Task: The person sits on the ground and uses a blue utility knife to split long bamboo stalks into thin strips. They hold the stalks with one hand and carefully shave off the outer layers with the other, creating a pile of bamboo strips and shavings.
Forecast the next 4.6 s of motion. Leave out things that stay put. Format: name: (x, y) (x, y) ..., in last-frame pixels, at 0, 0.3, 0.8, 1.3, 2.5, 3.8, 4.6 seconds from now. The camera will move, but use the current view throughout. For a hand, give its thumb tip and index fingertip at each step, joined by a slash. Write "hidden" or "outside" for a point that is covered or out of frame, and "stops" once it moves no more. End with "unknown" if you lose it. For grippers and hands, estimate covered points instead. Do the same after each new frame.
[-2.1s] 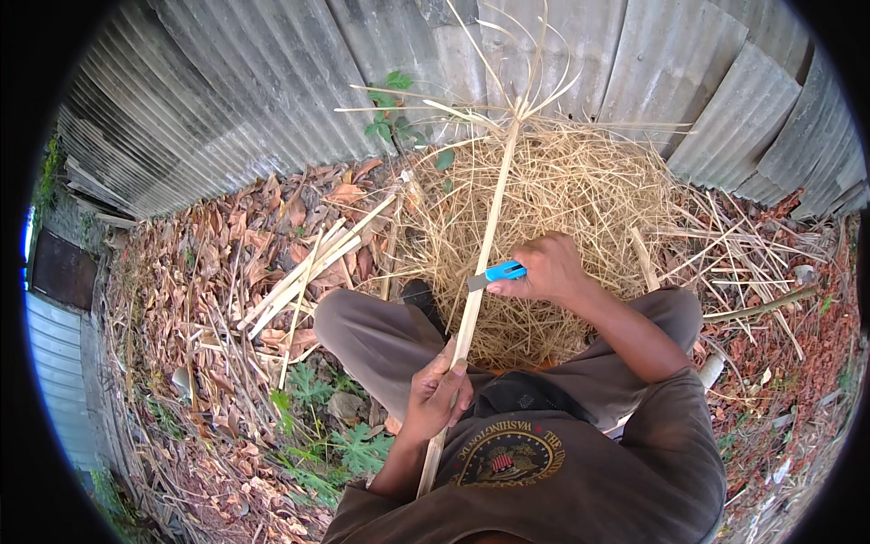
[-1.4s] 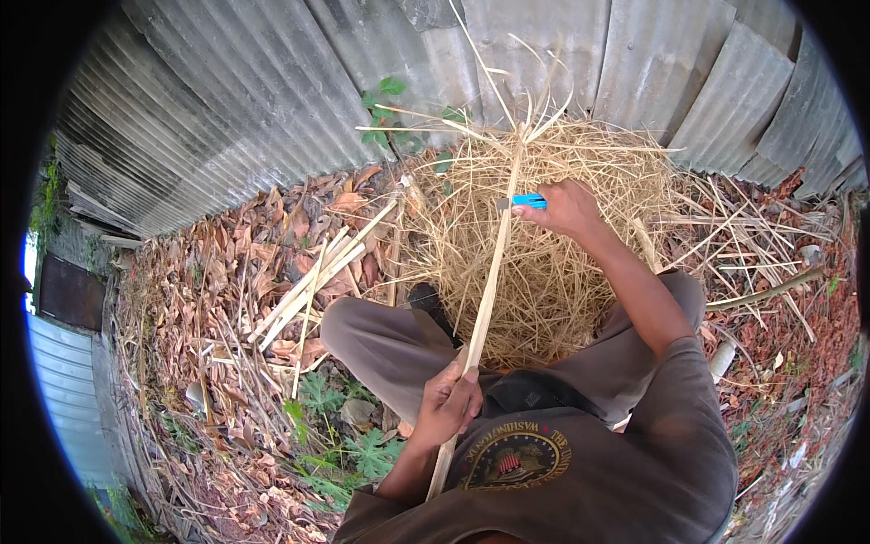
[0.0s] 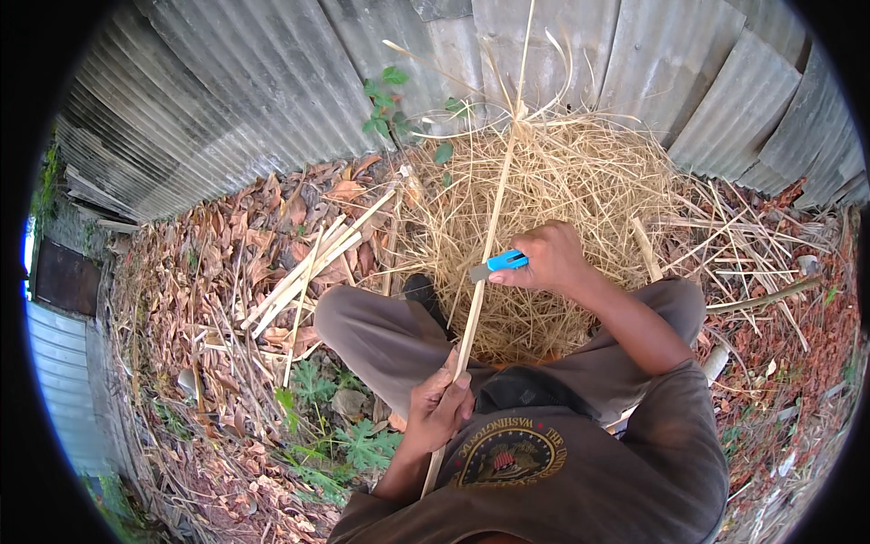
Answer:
blue utility knife: (506, 262) (511, 247) (562, 171) (508, 260) (504, 269) (505, 265) (518, 255)
long bamboo strip with frayed shavings: (476, 302) (479, 298) (491, 314) (474, 306) (472, 310) stops
left hand: (462, 378)/(462, 345) (462, 373)/(470, 342) (464, 388)/(476, 363) (455, 378)/(461, 345) (451, 384)/(454, 349) (456, 394)/(458, 358) (452, 396)/(456, 360)
right hand: (490, 286)/(532, 263) (498, 270)/(538, 244) (541, 171)/(571, 198) (494, 280)/(537, 263) (488, 290)/(531, 273) (493, 288)/(524, 263) (505, 259)/(540, 264)

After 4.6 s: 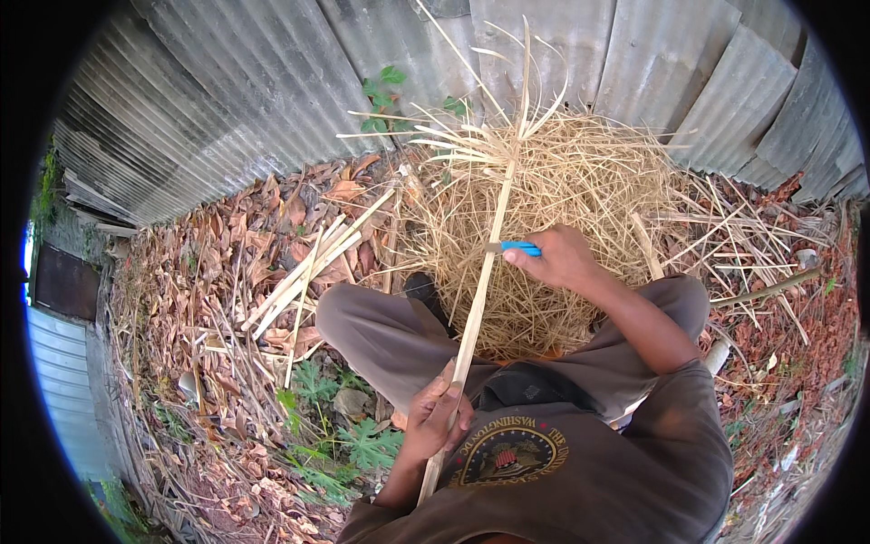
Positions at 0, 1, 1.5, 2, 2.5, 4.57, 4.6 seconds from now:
blue utility knife: (519, 249) (568, 175) (559, 193) (536, 206) (542, 223) (695, 168) (677, 182)
long bamboo strip with frayed shavings: (477, 307) (503, 311) (496, 306) (406, 154) (363, 153) (490, 231) (479, 242)
left hand: (456, 390)/(459, 354) (469, 401)/(477, 368) (468, 371)/(472, 336) (445, 220)/(430, 187) (479, 204)/(490, 202) (315, 301)/(298, 273) (322, 307)/(305, 280)
right hand: (507, 253)/(541, 258) (547, 179)/(578, 183) (566, 166)/(561, 211) (512, 212)/(529, 237) (528, 236)/(543, 233) (652, 153)/(664, 175) (634, 171)/(646, 192)

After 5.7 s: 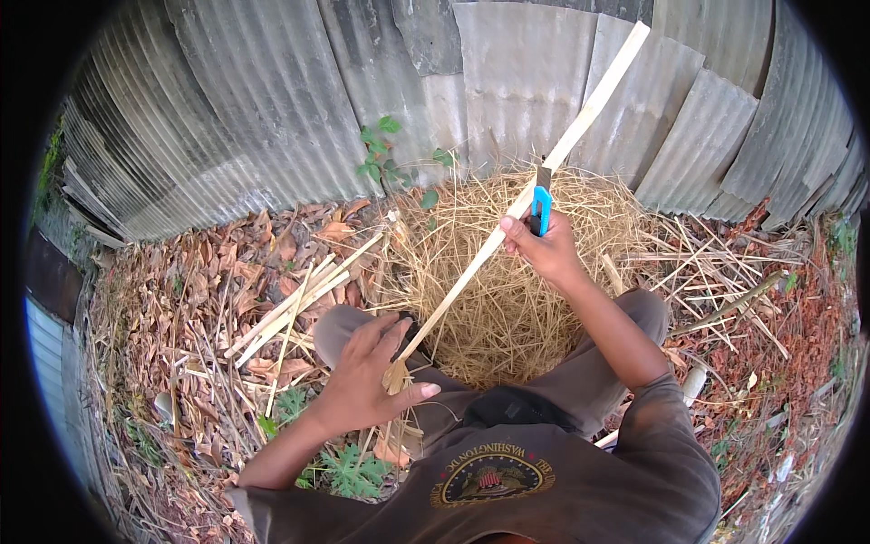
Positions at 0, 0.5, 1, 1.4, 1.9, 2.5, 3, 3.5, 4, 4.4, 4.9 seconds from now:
blue utility knife: (541, 205) (564, 158) (540, 147) (537, 195) (535, 216) (522, 223) (526, 220) (523, 225) (543, 213) (571, 206) (562, 205)
long bamboo strip with frayed shavings: (517, 211) (531, 158) (513, 149) (505, 210) (502, 213) (506, 214) (509, 223) (505, 224) (509, 247) (517, 275) (511, 260)
left hand: (433, 400)/(399, 324) (393, 477)/(380, 397) (447, 230)/(466, 271) (489, 240)/(496, 256) (490, 239)/(499, 246) (491, 250)/(494, 242) (489, 253)/(498, 256) (489, 254)/(499, 261) (496, 273)/(505, 280) (498, 308)/(508, 315) (491, 302)/(498, 300)
right hand: (504, 221)/(507, 228) (519, 155)/(513, 170) (504, 156)/(501, 169) (524, 196)/(544, 219) (521, 218)/(549, 232) (507, 229)/(542, 236) (511, 227)/(544, 233) (508, 233)/(544, 234) (530, 221)/(562, 219) (561, 209)/(590, 214) (563, 176)/(572, 215)

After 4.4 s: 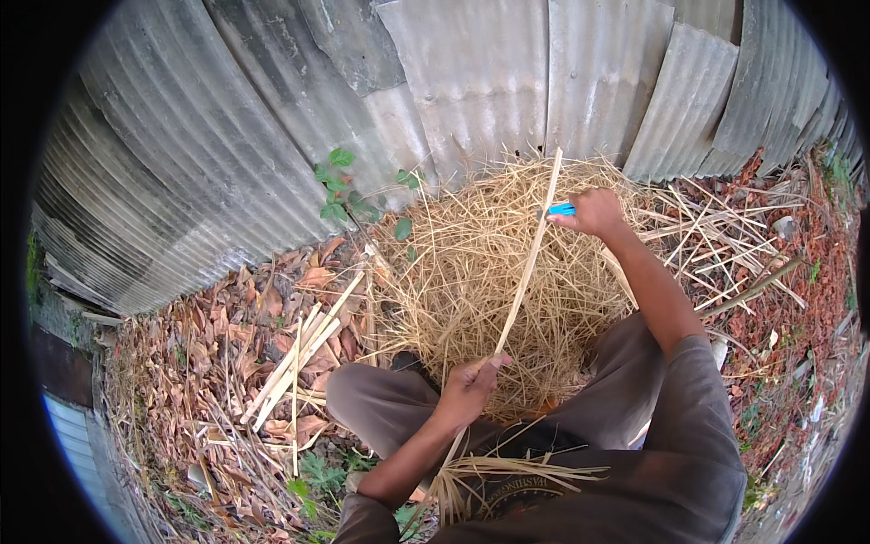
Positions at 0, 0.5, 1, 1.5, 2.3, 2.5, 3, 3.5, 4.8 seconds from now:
blue utility knife: (560, 211) (550, 220) (498, 299) (502, 282) (547, 197) (539, 228) (516, 235) (591, 153) (501, 238)
long bamboo strip with frayed shavings: (513, 316) (502, 303) (473, 283) (482, 283) (506, 335) (491, 333) (480, 318) (491, 333) (481, 323)
left hand: (497, 359)/(510, 360) (488, 358)/(496, 348) (468, 339)/(466, 322) (477, 340)/(470, 322) (502, 380)/(502, 363) (489, 373)/(491, 356) (475, 366)/(482, 350) (480, 387)/(487, 369) (483, 355)/(489, 343)
right hand: (549, 219)/(583, 214) (546, 185)/(563, 229) (487, 315)/(524, 300) (489, 304)/(531, 283) (534, 203)/(561, 209) (531, 194)/(550, 237) (508, 235)/(540, 244) (596, 141)/(601, 182) (491, 256)/(524, 242)

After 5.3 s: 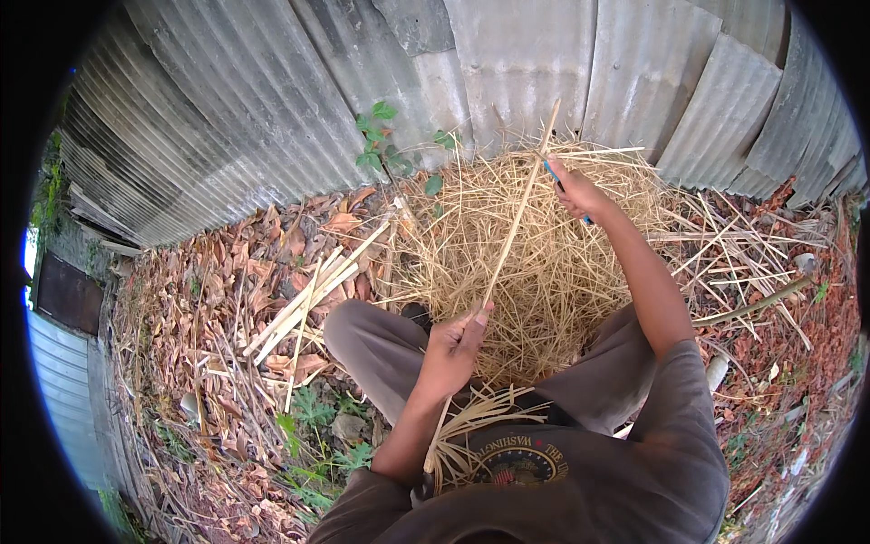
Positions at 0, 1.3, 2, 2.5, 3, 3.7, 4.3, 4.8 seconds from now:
blue utility knife: (560, 184) (530, 232) (500, 253) (552, 177) (551, 187) (507, 247) (539, 195) (556, 198)
long bamboo strip with frayed shavings: (495, 279) (484, 280) (477, 273) (501, 294) (485, 281) (483, 250) (501, 285) (489, 285)
left hand: (485, 321)/(494, 310) (475, 301)/(487, 298) (473, 303)/(483, 294) (489, 333)/(500, 319) (469, 317)/(485, 310) (468, 296)/(480, 287) (489, 330)/(500, 321) (471, 332)/(480, 324)
right hand: (548, 162)/(567, 199) (517, 234)/(551, 249) (488, 268)/(527, 252) (534, 184)/(564, 188) (552, 153)/(563, 201) (493, 263)/(535, 251) (528, 204)/(561, 195) (545, 163)/(566, 205)

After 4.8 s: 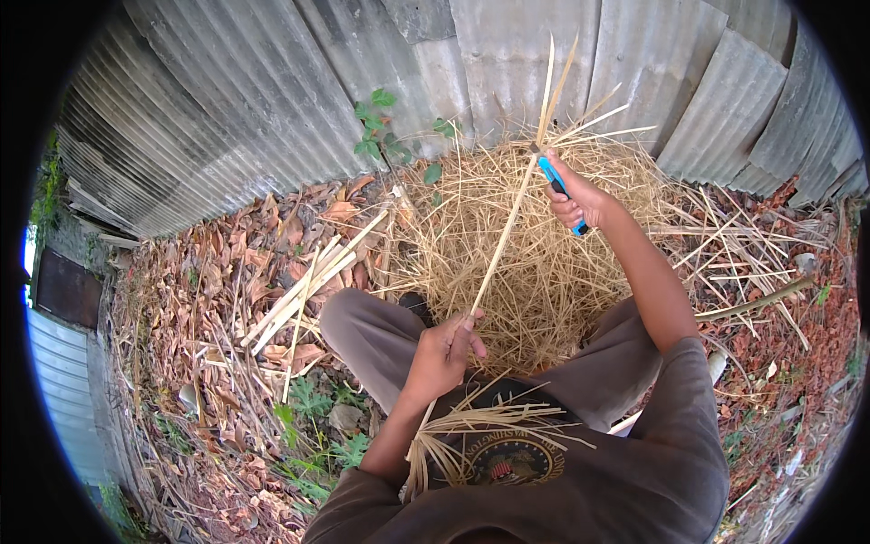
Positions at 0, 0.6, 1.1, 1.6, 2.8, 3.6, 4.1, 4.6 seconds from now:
blue utility knife: (559, 188) (521, 211) (489, 264) (488, 267) (519, 207) (544, 176) (510, 234) (515, 245)
long bamboo strip with frayed shavings: (489, 275) (463, 265) (469, 253) (462, 257) (481, 278) (482, 258) (481, 220) (488, 259)
left hand: (471, 323)/(480, 315) (455, 296)/(467, 293) (464, 294)/(472, 290) (459, 301)/(467, 289) (475, 314)/(484, 303) (461, 308)/(474, 302) (467, 264)/(480, 278) (477, 293)/(490, 313)
right hand: (548, 151)/(569, 194) (506, 216)/(543, 234) (477, 277)/(521, 264) (477, 274)/(518, 273) (499, 228)/(537, 223) (535, 159)/(550, 201) (497, 251)/(534, 238) (500, 267)/(539, 241)

